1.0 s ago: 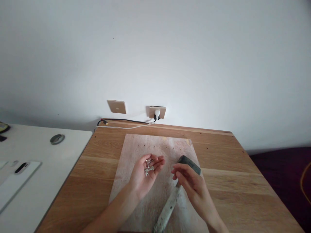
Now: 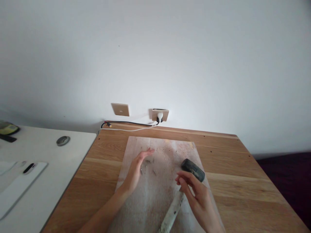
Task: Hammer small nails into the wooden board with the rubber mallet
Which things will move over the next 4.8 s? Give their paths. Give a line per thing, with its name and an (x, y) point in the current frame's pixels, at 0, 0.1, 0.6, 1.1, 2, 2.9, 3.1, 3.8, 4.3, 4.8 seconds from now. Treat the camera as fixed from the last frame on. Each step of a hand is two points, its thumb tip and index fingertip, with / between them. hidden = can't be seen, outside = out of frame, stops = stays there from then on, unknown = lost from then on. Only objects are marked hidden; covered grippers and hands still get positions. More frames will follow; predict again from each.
rubber mallet: (181, 192) (181, 192) (181, 192) (181, 192) (125, 176) (117, 177) (109, 176) (97, 173) (144, 179) (171, 193)
wooden board: (163, 178) (163, 178) (163, 178) (163, 178) (125, 173) (118, 173) (110, 174) (101, 171) (142, 173) (160, 183)
bunch of small nails: (147, 164) (147, 165) (147, 165) (147, 165) (109, 156) (103, 155) (96, 154) (88, 152) (124, 158) (145, 172)
left hand: (143, 154)/(153, 156) (144, 161)/(151, 159) (124, 182)/(127, 173) (125, 183)/(126, 171) (88, 170)/(89, 160) (80, 164)/(80, 154) (75, 162)/(74, 154) (68, 158)/(69, 153) (104, 169)/(106, 161) (124, 180)/(125, 173)
right hand: (181, 178)/(176, 175) (189, 180)/(186, 177) (172, 183)/(171, 185) (194, 192)/(200, 180) (162, 186)/(163, 173) (157, 184)/(156, 176) (148, 186)/(146, 179) (134, 191)/(131, 176) (176, 184)/(175, 178) (196, 195)/(199, 185)

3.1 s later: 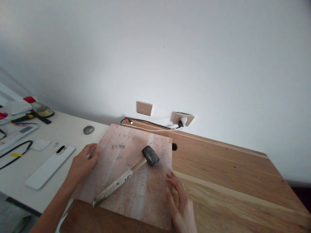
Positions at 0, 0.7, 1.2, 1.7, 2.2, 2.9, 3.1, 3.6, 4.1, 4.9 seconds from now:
rubber mallet: (132, 170) (121, 165) (164, 180) (192, 200) (189, 200) (136, 169) (123, 163) (130, 171) (125, 166) (141, 159)
wooden board: (129, 168) (122, 164) (160, 174) (180, 188) (182, 183) stops
bunch of small nails: (118, 147) (112, 144) (145, 155) (171, 175) (169, 170) stops
small nail: hidden hidden hidden hidden hidden hidden hidden (153, 182) (158, 151) (160, 146)
left hand: (100, 151)/(98, 143) (95, 145)/(94, 142) (125, 162)/(125, 155) (143, 177)/(145, 170) outside/(186, 211) (137, 184)/(136, 192) (125, 174)/(117, 188) (127, 180)/(126, 184) (126, 172)/(121, 183) (141, 166)/(140, 175)
right hand: (168, 189)/(165, 181) (153, 190)/(151, 175) (197, 193)/(195, 186) (221, 210)/(222, 199) (201, 193)/(199, 181) (186, 187)/(181, 181) (173, 180)/(169, 178) (162, 184)/(157, 189) (160, 152)/(158, 153) (160, 146)/(159, 148)

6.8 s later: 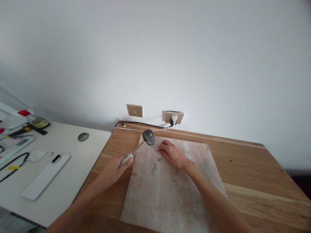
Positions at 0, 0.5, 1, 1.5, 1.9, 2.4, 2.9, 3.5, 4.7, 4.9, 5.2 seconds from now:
rubber mallet: (135, 152) (136, 154) (134, 153) (136, 152) (138, 152) (141, 151) (144, 153) (139, 152) (150, 152) (149, 151) (146, 152)
small nail: hidden hidden hidden hidden hidden hidden (160, 159) (166, 146) (171, 152) (158, 158) (169, 152)
left hand: (131, 159)/(128, 167) (132, 161)/(128, 169) (130, 161)/(127, 169) (133, 159)/(127, 168) (134, 159)/(128, 168) (138, 159)/(130, 167) (140, 159)/(134, 165) (135, 159)/(129, 168) (147, 158)/(141, 165) (147, 158)/(140, 166) (143, 159)/(136, 167)
right hand: (160, 151)/(158, 153) (162, 148)/(158, 149) (160, 147)/(156, 143) (160, 147)/(157, 142) (159, 148)/(157, 140) (161, 148)/(158, 139) (163, 160)/(160, 158) (169, 148)/(164, 147) (173, 154)/(169, 153) (162, 162)/(157, 163) (173, 155)/(167, 154)

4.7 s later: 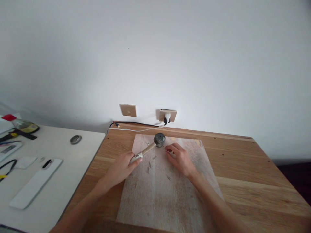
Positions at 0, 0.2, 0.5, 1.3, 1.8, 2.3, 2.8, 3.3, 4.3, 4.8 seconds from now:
rubber mallet: (144, 151) (143, 151) (140, 151) (138, 151) (139, 152) (144, 151) (148, 150) (148, 151) (145, 150) (155, 149)
small nail: (165, 150) (153, 156) (163, 150) (162, 143) (162, 145) (162, 146) (163, 146) hidden hidden hidden
small nail: hidden hidden hidden hidden hidden hidden hidden (170, 162) (169, 146) (170, 147)
left hand: (141, 158)/(136, 165) (141, 158)/(135, 166) (138, 158)/(131, 167) (135, 158)/(127, 168) (136, 159)/(129, 168) (141, 158)/(134, 166) (145, 157)/(139, 163) (144, 158)/(139, 163) (142, 157)/(137, 163) (152, 156)/(145, 162)
right hand: (167, 152)/(163, 151) (157, 160)/(152, 162) (168, 153)/(162, 152) (167, 147)/(160, 142) (165, 146)/(161, 141) (164, 147)/(162, 139) (167, 148)/(164, 139) (175, 163)/(168, 163) (172, 148)/(168, 148) (171, 147)/(171, 148)

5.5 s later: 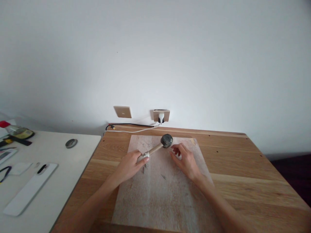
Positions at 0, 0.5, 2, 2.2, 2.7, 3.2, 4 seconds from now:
rubber mallet: (152, 151) (146, 150) (143, 150) (143, 150) (147, 150) (159, 151) (145, 146)
small nail: hidden (167, 165) (171, 150) (175, 143) (170, 147) (175, 149) hidden
left hand: (148, 158)/(141, 164) (143, 158)/(137, 164) (140, 158)/(134, 165) (139, 158)/(134, 165) (144, 157)/(137, 164) (156, 158)/(150, 163) (143, 154)/(136, 162)
right hand: (172, 153)/(170, 150) (171, 166)/(165, 166) (175, 151)/(170, 152) (177, 144)/(173, 144) (173, 147)/(169, 145) (179, 149)/(180, 139) (151, 168)/(150, 171)

